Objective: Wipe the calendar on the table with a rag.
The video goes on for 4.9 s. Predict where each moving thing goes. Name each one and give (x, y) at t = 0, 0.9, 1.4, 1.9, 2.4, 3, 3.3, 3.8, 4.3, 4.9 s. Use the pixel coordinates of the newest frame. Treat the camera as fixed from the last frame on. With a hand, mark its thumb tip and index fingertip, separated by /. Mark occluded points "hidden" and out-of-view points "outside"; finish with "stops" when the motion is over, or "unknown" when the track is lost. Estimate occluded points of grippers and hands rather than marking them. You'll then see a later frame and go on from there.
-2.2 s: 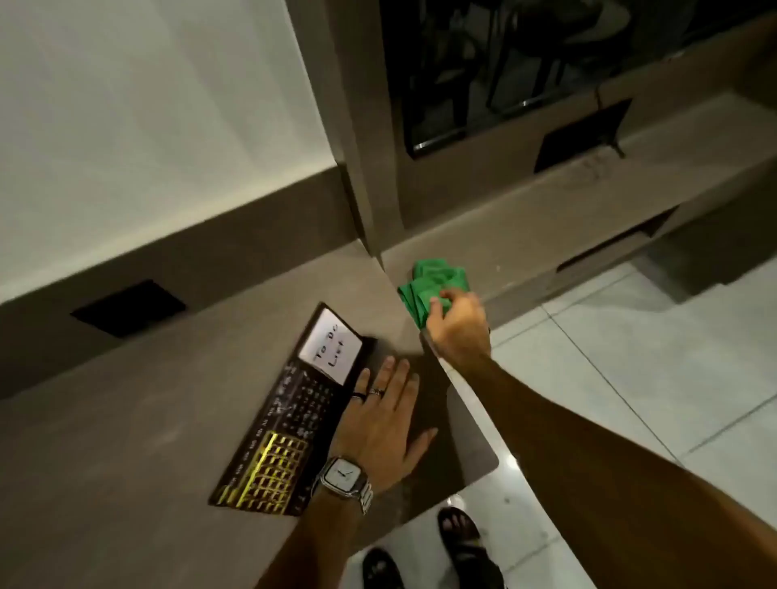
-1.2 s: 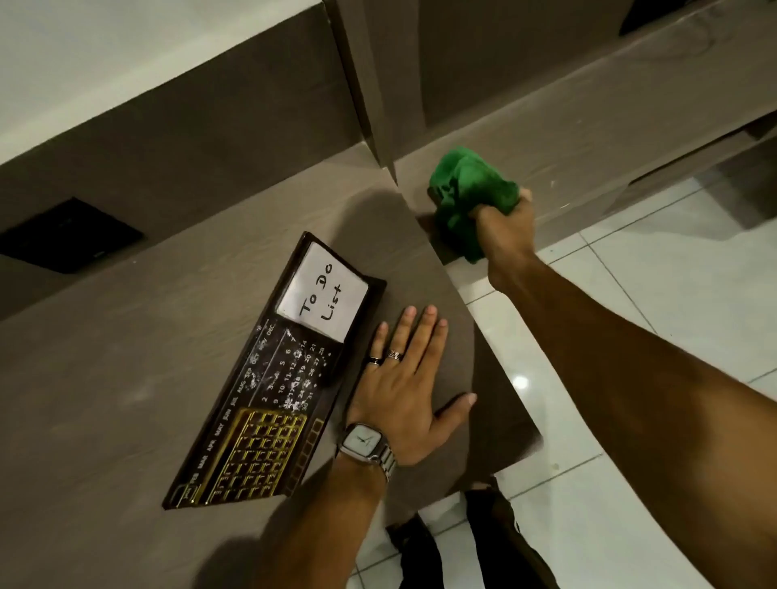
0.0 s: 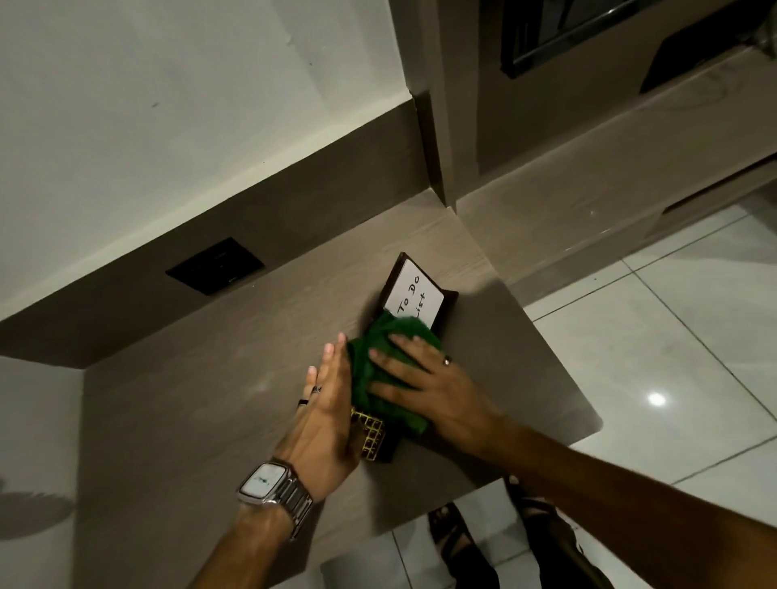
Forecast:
green rag: (391, 368) (421, 344) (427, 358) (425, 291) (402, 309) (408, 408) (449, 300) (448, 307) (427, 361) (460, 300)
left hand: (354, 430)/(341, 334) (361, 434)/(352, 335) (359, 428)/(355, 334) (361, 429)/(357, 338) (358, 428)/(357, 336) (365, 430)/(354, 334) stops
right hand: (401, 411)/(363, 373) (428, 381)/(408, 338) (430, 392)/(412, 352) (438, 316)/(416, 277) (418, 348)/(386, 313) (418, 467)/(394, 409) (453, 320)/(445, 277) (454, 348)/(451, 288) (429, 404)/(419, 353) (458, 337)/(457, 285)

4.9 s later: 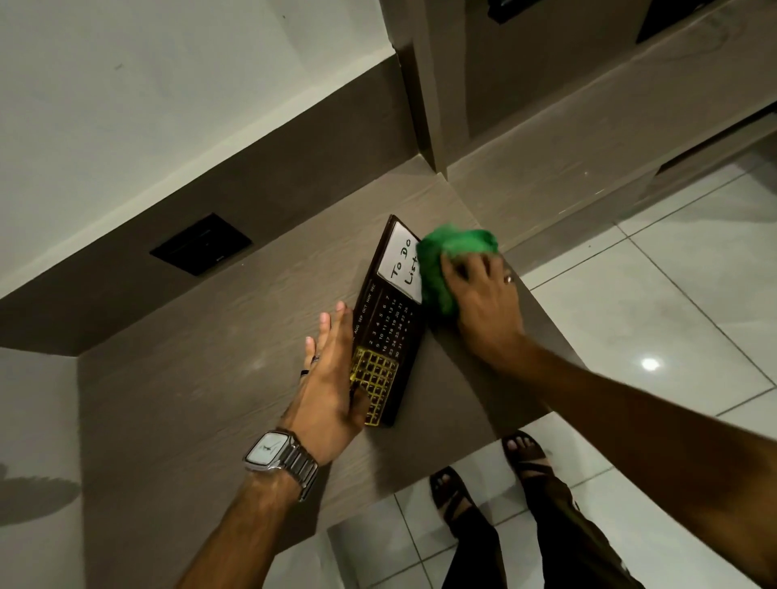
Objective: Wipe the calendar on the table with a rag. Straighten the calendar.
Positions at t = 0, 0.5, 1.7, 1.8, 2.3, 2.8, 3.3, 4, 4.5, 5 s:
green rag: (453, 267) (436, 306) (388, 477) (393, 477) (386, 326) (376, 336) (373, 349) (412, 396) (453, 351) (537, 186)
left hand: (355, 403)/(341, 303) (353, 397)/(339, 303) (352, 397)/(341, 300) (351, 396)/(336, 301) (359, 389)/(346, 305) (361, 389)/(358, 331) (363, 384)/(349, 323) (363, 388)/(363, 319) (376, 390)/(346, 315) (533, 335)/(505, 288)
right hand: (452, 305)/(449, 251) (429, 357)/(429, 294) (401, 554)/(368, 490) (416, 553)/(374, 481) (407, 362)/(380, 321) (406, 372)/(366, 345) (401, 393)/(349, 376) (433, 454)/(389, 411) (483, 359)/(453, 320) (554, 191)/(546, 167)

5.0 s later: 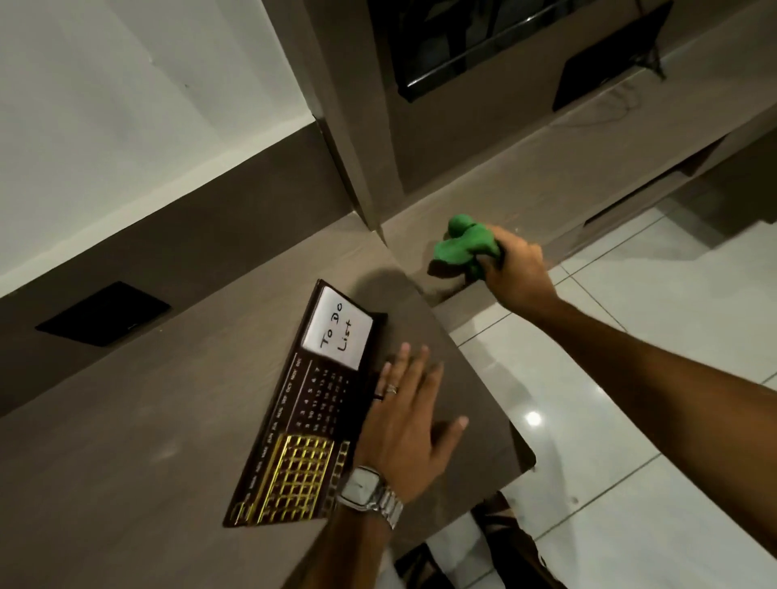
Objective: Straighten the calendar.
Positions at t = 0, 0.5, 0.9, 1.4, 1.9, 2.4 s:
green rag: (466, 248) (430, 258) (439, 259) stops
dark desk calendar with to-do note: (310, 407) (310, 407) (310, 402) (310, 385) (238, 397) (217, 391)
left hand: (464, 412)/(437, 357) (460, 421)/(433, 362) (442, 406)/(421, 352) (254, 441)/(236, 407) (109, 449)/(105, 437) (84, 436)/(80, 423)
right hand: (481, 254)/(472, 231) (448, 299)/(422, 263) (314, 272)/(306, 272) (329, 278)/(347, 304) (292, 305)/(295, 334) (273, 303)/(275, 328)

